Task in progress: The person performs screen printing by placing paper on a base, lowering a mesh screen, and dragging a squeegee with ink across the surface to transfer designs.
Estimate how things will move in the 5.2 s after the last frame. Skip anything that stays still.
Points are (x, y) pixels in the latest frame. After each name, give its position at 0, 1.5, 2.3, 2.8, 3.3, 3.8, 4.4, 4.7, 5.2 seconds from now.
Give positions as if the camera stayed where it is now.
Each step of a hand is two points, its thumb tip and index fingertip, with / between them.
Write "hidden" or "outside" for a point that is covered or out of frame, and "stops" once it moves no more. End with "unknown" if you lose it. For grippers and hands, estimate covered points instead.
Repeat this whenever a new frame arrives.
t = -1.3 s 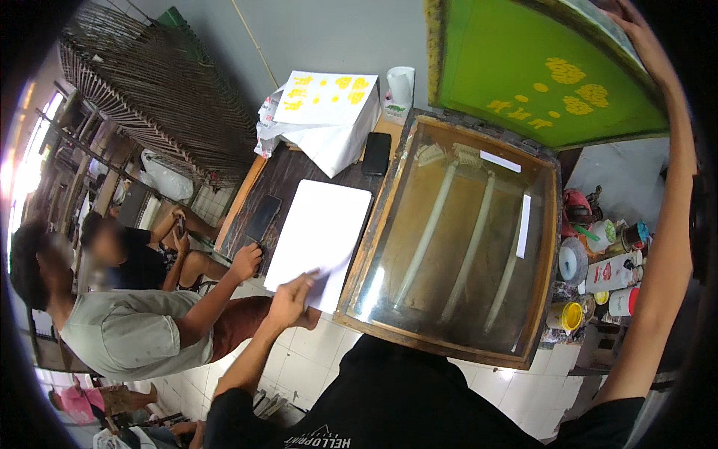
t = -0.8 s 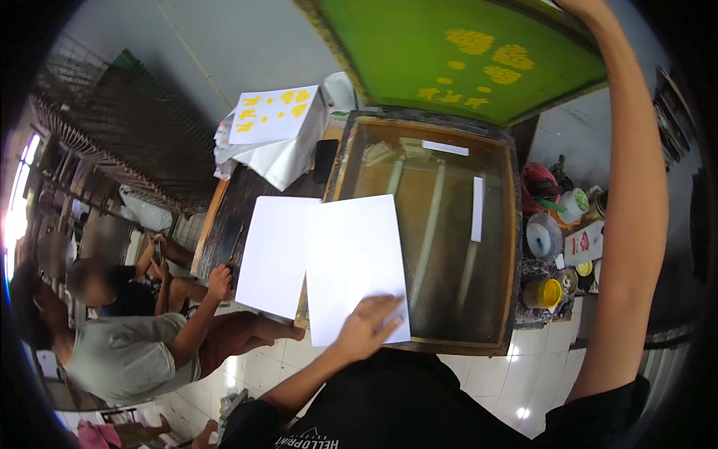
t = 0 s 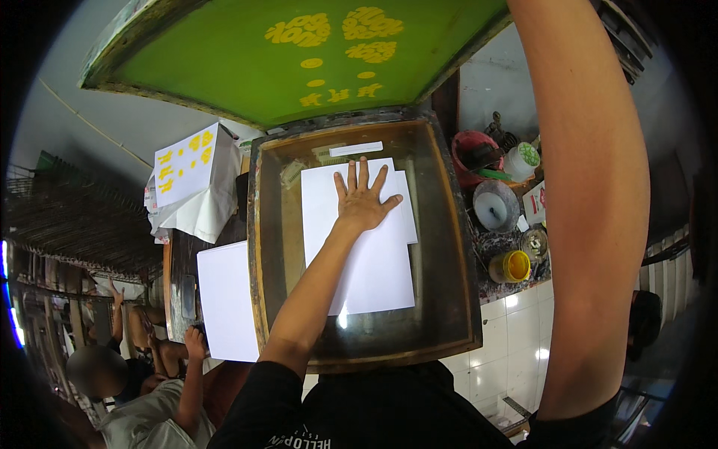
green mesh printing screen: (317, 54) (355, 227) stops
wooden squeegee: hidden (346, 124) (363, 285) (364, 296) (364, 299) (350, 195) (345, 124) (349, 130) (363, 273)
left hand: (402, 198)/(383, 167) (339, 354)/(347, 370) (337, 345)/(348, 348) (328, 345)/(345, 339) (317, 357)/(333, 345) (319, 368)/(331, 355) (321, 366)/(332, 352) stops
right hand: outside (350, 130)/(350, 117) (373, 291)/(368, 279) (371, 309)/(371, 288) (370, 302)/(370, 295) (359, 195)/(355, 187) (348, 131)/(349, 114) (351, 139)/(354, 122) (366, 279)/(369, 266)

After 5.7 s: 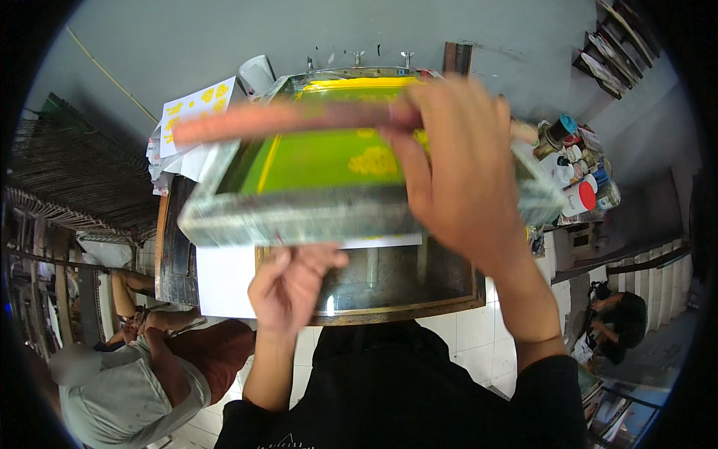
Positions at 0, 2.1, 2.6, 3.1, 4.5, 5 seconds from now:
green mesh printing screen: (365, 157) hidden hidden (385, 21) (350, 27) (349, 28)
white paper sheet: (376, 240) (185, 266) (182, 266) (131, 274) stops
white paper sheet: (227, 275) (227, 275) (227, 275) (278, 249) (363, 184) (367, 182)
left hand: (286, 256)/(304, 239) (260, 315)/(261, 302) (246, 312)/(248, 310) (336, 295)/(341, 281) (410, 147)/(395, 118) unknown

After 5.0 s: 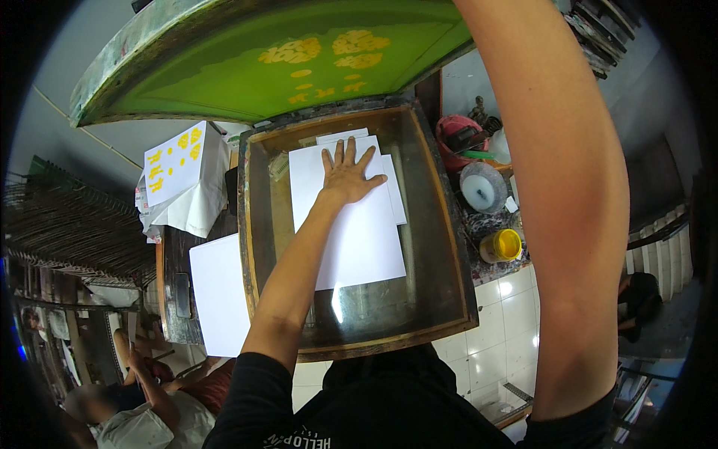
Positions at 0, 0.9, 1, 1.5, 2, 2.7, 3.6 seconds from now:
green mesh printing screen: (303, 58) (322, 114) (327, 188) (344, 214) stops
wooden squeegee: hidden (287, 41) (302, 125) (356, 285) (351, 250) (330, 125) (352, 236)
white paper sheet: (300, 238) (170, 310) stops
right hand: outside (287, 9)/(324, 14) (300, 131)/(321, 91) (358, 300)/(362, 274) (354, 261)/(355, 245) (332, 137)/(332, 114) (352, 244)/(358, 231)

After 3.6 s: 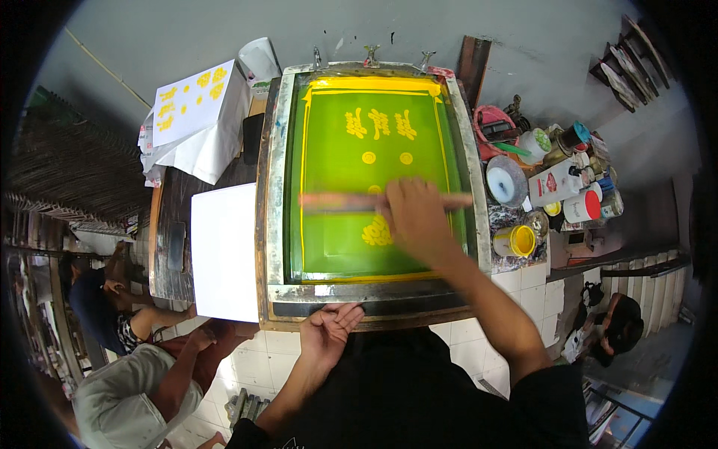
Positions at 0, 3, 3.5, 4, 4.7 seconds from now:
green mesh printing screen: (372, 180) (385, 10) (383, 11) (380, 11) (376, 180)
wooden squeegee: (385, 202) hidden hidden hidden (377, 245)
white paper sheet: (224, 253) (317, 228) (372, 187) (382, 177) hidden
left hand: (328, 317)/(338, 306) (359, 189)/(347, 159) (422, 152)/(409, 122) (438, 109)/(414, 80) (337, 301)/(355, 297)

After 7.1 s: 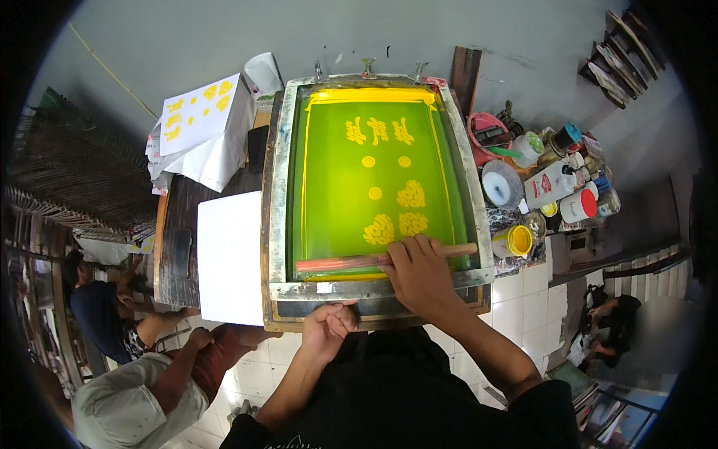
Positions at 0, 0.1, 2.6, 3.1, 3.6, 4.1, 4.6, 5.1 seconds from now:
green mesh printing screen: (376, 182) (377, 178) (405, 17) (389, 21) (363, 23) (366, 25) (381, 169) (375, 182)
wooden squeegee: (386, 259) (386, 259) hidden hidden hidden hidden (379, 180) (376, 253)
white paper sheet: (231, 258) (231, 258) (237, 247) (300, 236) (371, 190) (378, 178) hidden hidden
left hand: (335, 303)/(355, 300) (328, 304)/(354, 300) (277, 307)/(279, 297) (337, 191)/(322, 166) (414, 154)/(400, 127) (426, 116)/(405, 90) (339, 294)/(355, 296) (340, 303)/(356, 296)
right hand: (384, 269)/(393, 255) (388, 264)/(396, 249) outside outside outside outside (389, 201)/(399, 164) (378, 267)/(380, 245)

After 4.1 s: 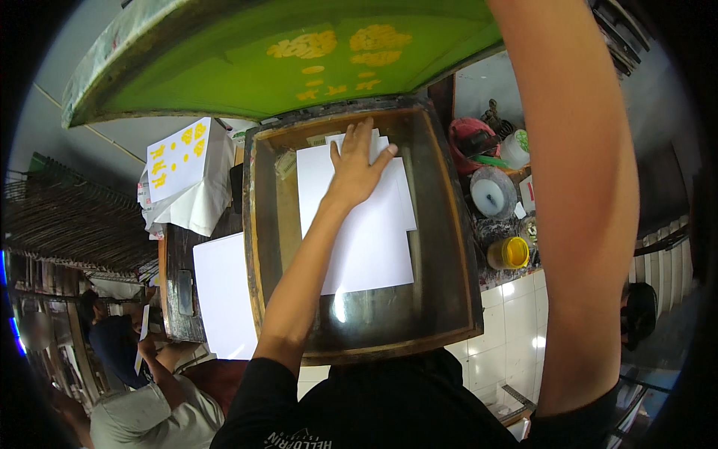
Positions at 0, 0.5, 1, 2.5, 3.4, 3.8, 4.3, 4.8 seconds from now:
green mesh printing screen: (314, 56) (352, 212) (356, 217) (354, 218) (331, 193) (312, 147) (326, 203) (346, 223)
wooden squeegee: hidden (334, 245) (359, 293) (344, 144) (285, 179) (252, 56) (296, 172) (363, 290)
left hand: (395, 145)/(371, 118) (320, 343)/(337, 342) (332, 340)/(348, 331) (326, 347)/(339, 348) (283, 280)/(310, 273) (262, 241)/(272, 232) (276, 312)/(310, 298) (336, 341)/(345, 332)
right hand: outside (347, 264)/(353, 226) (363, 307)/(362, 286) (344, 153)/(349, 135) (329, 180)/(317, 134) (282, 39)/(321, 12) (336, 197)/(351, 142) (366, 305)/(370, 278)

